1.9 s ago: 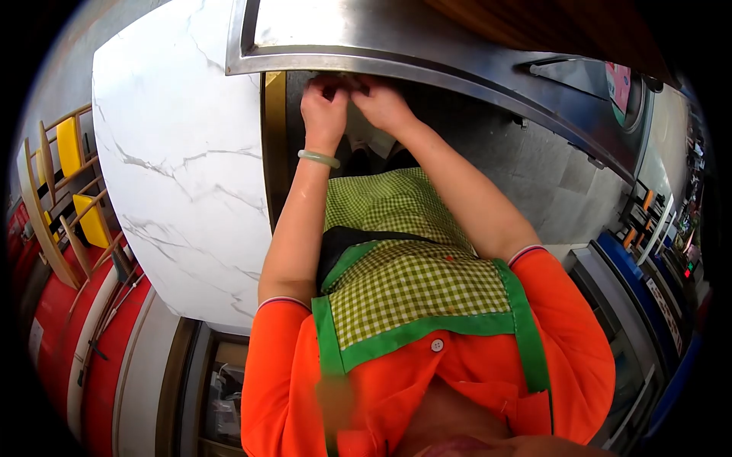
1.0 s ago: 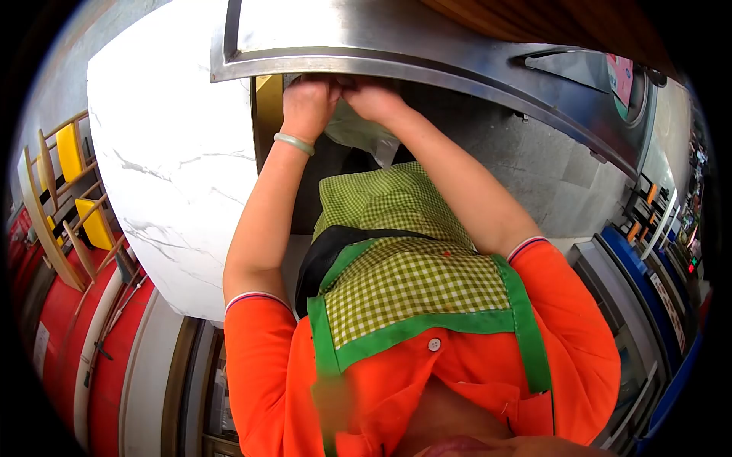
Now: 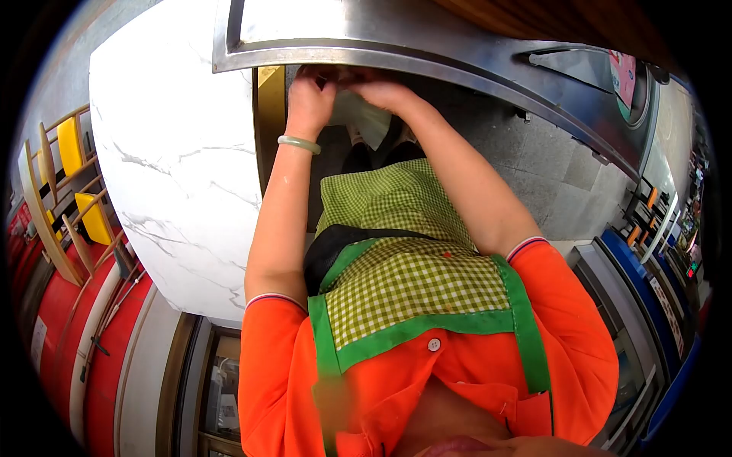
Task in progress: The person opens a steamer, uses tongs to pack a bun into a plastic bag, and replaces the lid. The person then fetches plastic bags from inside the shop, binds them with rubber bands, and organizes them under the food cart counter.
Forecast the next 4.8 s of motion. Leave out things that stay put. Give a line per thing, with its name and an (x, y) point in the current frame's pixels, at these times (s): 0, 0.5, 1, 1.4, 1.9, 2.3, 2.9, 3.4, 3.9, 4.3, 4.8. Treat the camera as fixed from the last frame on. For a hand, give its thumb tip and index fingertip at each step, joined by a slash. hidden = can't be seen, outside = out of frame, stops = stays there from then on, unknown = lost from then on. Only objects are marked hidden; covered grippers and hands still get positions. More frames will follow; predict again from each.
bundle of clear plastic bags: (360, 117) (361, 114) (353, 114) (361, 116) (360, 115) (361, 111) (358, 120) (344, 108) (347, 99) (364, 118) (367, 119)
left hand: (335, 74)/(330, 69) (337, 73)/(332, 69) (308, 82)/(307, 80) (332, 75)/(331, 70) (341, 75)/(335, 69) (334, 80)/(331, 73) (339, 74)/(330, 69) (335, 70)/(339, 63) (332, 87)/(334, 89) (330, 79)/(334, 82) (338, 72)/(338, 72)

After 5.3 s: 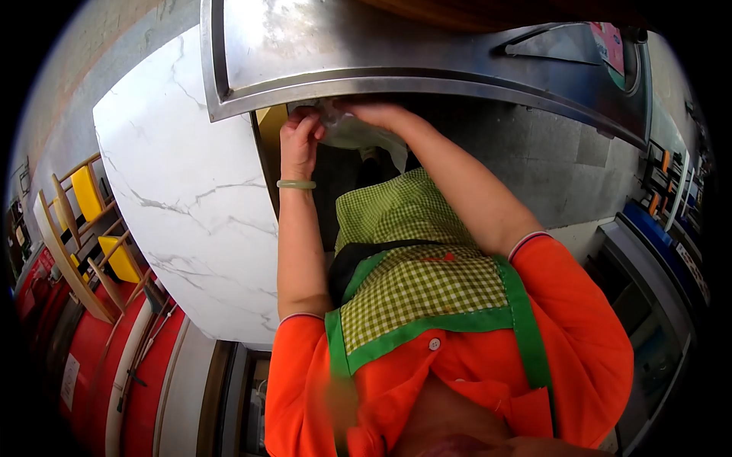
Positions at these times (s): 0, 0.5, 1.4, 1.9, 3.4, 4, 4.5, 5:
bundle of clear plastic bags: (359, 133) (356, 141) (328, 133) (332, 126) (328, 130) stops
left hand: (315, 114)/(315, 113) (312, 93)/(313, 93) (321, 110)/(325, 108) (316, 105)/(313, 98) (312, 95)/(312, 93) (326, 97)/(317, 99) (319, 104)/(321, 102) (317, 99)/(320, 97)
right hand: (331, 105)/(330, 99) (330, 107)/(329, 102) (326, 104)/(327, 95) (327, 101)/(327, 97) (328, 110)/(328, 89) (333, 109)/(332, 90) (331, 105)/(337, 82) (325, 102)/(331, 80)

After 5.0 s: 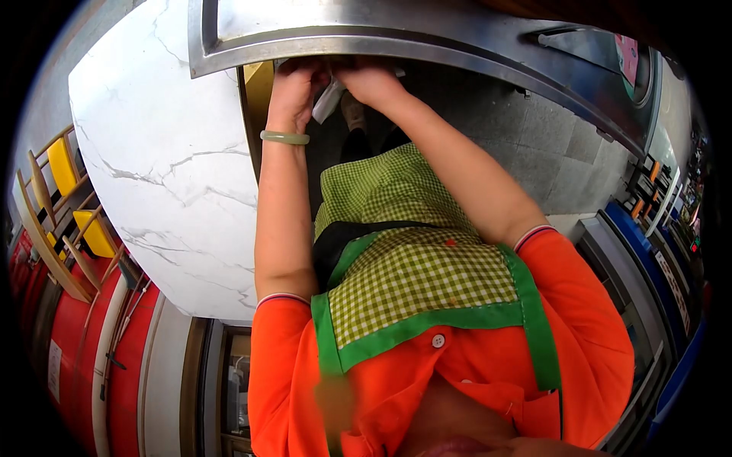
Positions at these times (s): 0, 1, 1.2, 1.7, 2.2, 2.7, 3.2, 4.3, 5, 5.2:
bundle of clear plastic bags: (328, 98) (343, 84) (335, 93) (327, 90) (331, 80) (326, 75) (334, 78) (326, 94) stops
small crumpled plastic scrap: hidden hidden hidden hidden hidden hidden hidden (265, 73) (175, 123) (175, 123)
small crumpled plastic scrap: hidden hidden hidden hidden hidden hidden hidden (281, 70) (216, 129) (203, 144)
left hand: (318, 58)/(321, 57) (325, 66)/(321, 59) (329, 63)/(322, 56) (298, 59)/(299, 51) (306, 73)/(306, 66) (299, 73)/(304, 63) (325, 66)/(319, 58) (275, 79)/(281, 79) (233, 118)/(232, 116) (299, 64)/(301, 66)
right hand: (326, 62)/(334, 39) (330, 66)/(328, 49) (330, 65)/(329, 46) (332, 67)/(331, 48) (337, 68)/(339, 55) (340, 67)/(339, 53) (341, 72)/(339, 57) (330, 74)/(328, 59) (326, 65)/(331, 57) (331, 65)/(336, 59)

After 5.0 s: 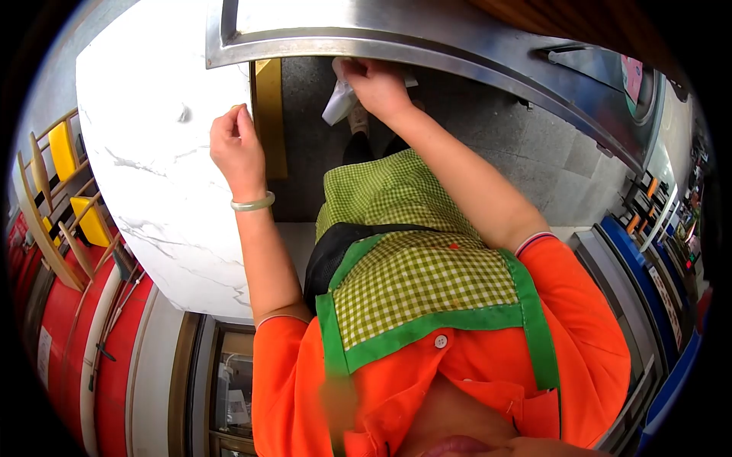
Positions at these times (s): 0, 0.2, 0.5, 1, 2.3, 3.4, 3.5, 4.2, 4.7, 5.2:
bundle of clear plastic bags: (342, 96) (338, 95) (381, 124) (478, 119) (575, 155) (604, 105) stops
small crumpled plastic scrap: (224, 122) (209, 137) (209, 137) (209, 137) (209, 137) (209, 137) (209, 137) (209, 137) (184, 117) hidden
small white plastic wad: hidden hidden hidden hidden hidden (640, 176) (634, 181) (587, 188) (537, 209) (543, 238)
left hand: (244, 112)/(243, 110) (314, 63)/(314, 65) (305, 67)/(312, 62) (361, 118)/(377, 119) (646, 184)/(648, 181) (664, 100)/(658, 87) (662, 105)/(657, 96) (200, 143)/(197, 146) (180, 118)/(175, 118) (319, 116)/(307, 122)
right hand: (340, 66)/(345, 58) (345, 67)/(350, 61) (406, 112)/(407, 111) (555, 133)/(539, 128) (642, 179)/(636, 172) (643, 177)/(645, 172) (639, 177)/(640, 172) (593, 170)/(588, 168) (542, 192)/(534, 192) (556, 228)/(551, 226)

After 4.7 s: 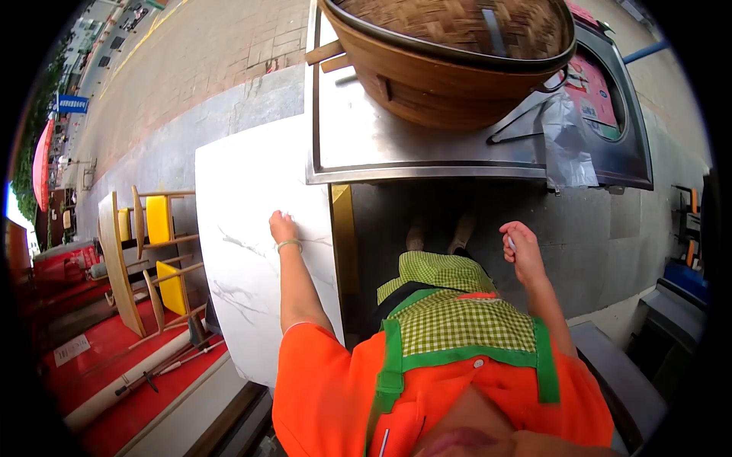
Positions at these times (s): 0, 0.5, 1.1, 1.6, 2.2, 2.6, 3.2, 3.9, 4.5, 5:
small white plastic wad: (511, 242) (547, 277) (634, 298) (669, 307) (680, 332) (683, 343) (650, 397) (614, 434) (587, 455) (571, 442)
left hand: (285, 214)/(280, 214) (373, 221)/(366, 226) (630, 284)/(632, 280) (676, 293)/(673, 296) (687, 308)/(685, 308) unknown
right hand: (510, 229)/(504, 231) (555, 264)/(551, 264) (622, 264)/(618, 258) (674, 299)/(673, 293) (687, 316)/(686, 315) (686, 341)/(685, 339) (649, 401)/(650, 399) (613, 436)/(613, 431) outside/(584, 453) outside/(563, 456)

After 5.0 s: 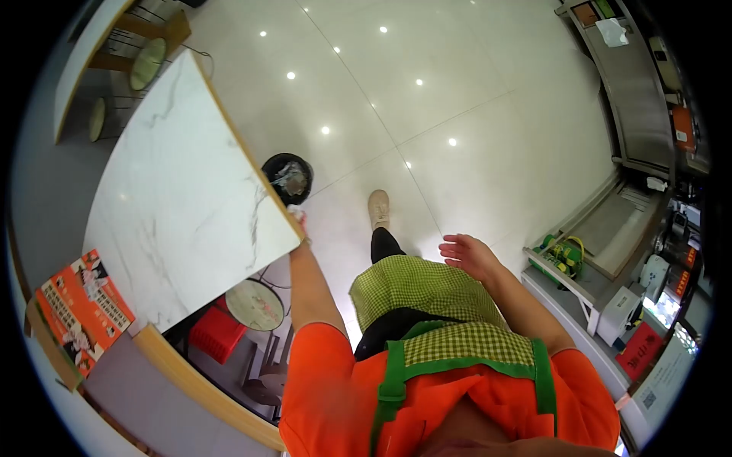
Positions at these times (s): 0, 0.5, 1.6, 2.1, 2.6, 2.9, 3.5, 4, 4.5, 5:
left hand: (289, 213)/(283, 210) (329, 198)/(321, 217) (607, 59)/(597, 54) (640, 59)/(635, 53) (627, 29)/(625, 27) (621, 22)/(619, 22) (613, 10)/(612, 9) (622, 22)/(619, 21) (675, 121)/(677, 126) (673, 132)/(673, 135)
right hand: (458, 236)/(444, 240) (491, 214)/(479, 219) (631, 197)/(625, 197) (641, 180)/(639, 179) (646, 139)/(644, 137) (658, 105)/(654, 105) (648, 100)/(645, 98) (650, 101)/(646, 100) (663, 148)/(661, 148) (665, 165)/(663, 166)

